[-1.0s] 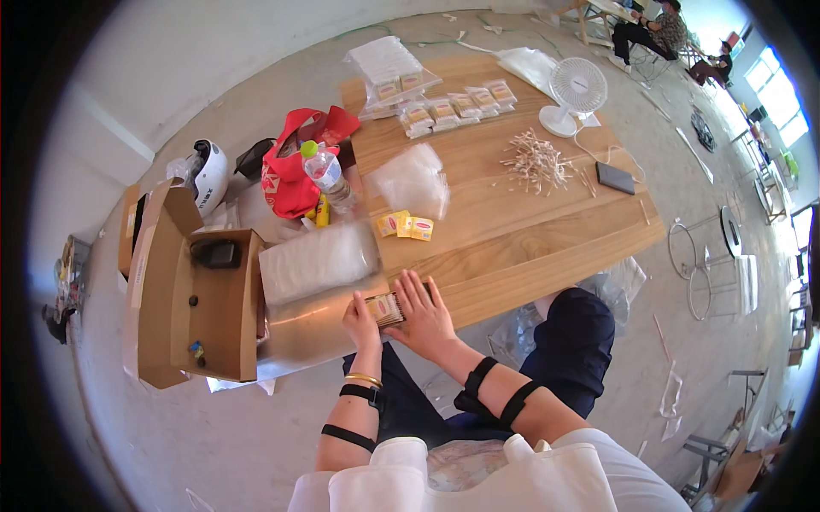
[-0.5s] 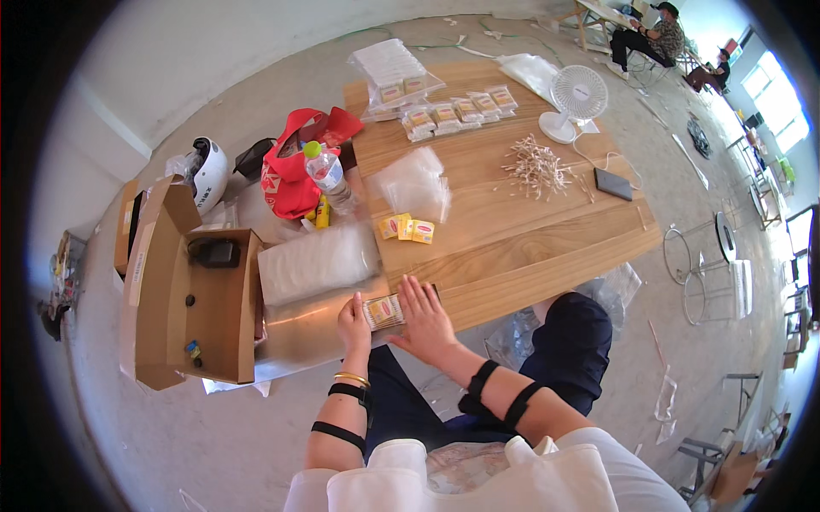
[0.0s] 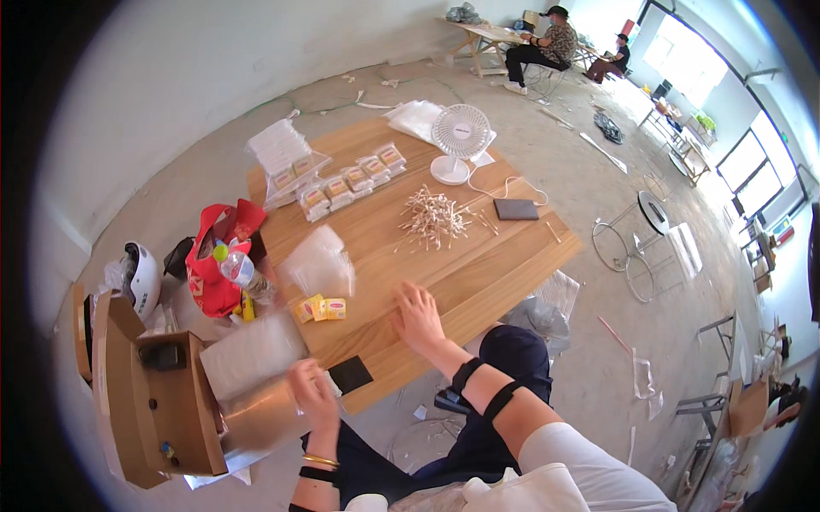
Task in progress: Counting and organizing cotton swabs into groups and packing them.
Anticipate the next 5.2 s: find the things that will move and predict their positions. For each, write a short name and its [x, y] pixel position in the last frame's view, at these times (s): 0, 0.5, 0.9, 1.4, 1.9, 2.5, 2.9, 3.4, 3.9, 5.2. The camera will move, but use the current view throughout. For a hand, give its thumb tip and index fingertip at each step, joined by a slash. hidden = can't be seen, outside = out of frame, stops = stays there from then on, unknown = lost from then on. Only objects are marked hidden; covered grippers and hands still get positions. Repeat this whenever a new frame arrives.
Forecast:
small bunch of cotton swabs: [425, 228] [418, 217] [407, 245] [390, 305] [395, 298] [398, 305] [405, 319] [405, 310] [404, 311] [393, 318]
left hand: [314, 371]/[308, 367] [391, 364]/[380, 338] [391, 364]/[380, 338] [390, 364]/[364, 331] [387, 313]/[376, 294] [379, 320]/[378, 317] [391, 338]/[379, 307] stops
right hand: [391, 320]/[389, 292] [409, 245]/[402, 220] [402, 252]/[399, 248] [391, 318]/[382, 298] [408, 304]/[390, 283] [437, 268]/[432, 261] [408, 295]/[403, 287] [420, 301]/[413, 295] [428, 292]/[419, 280] [396, 312]/[391, 308]

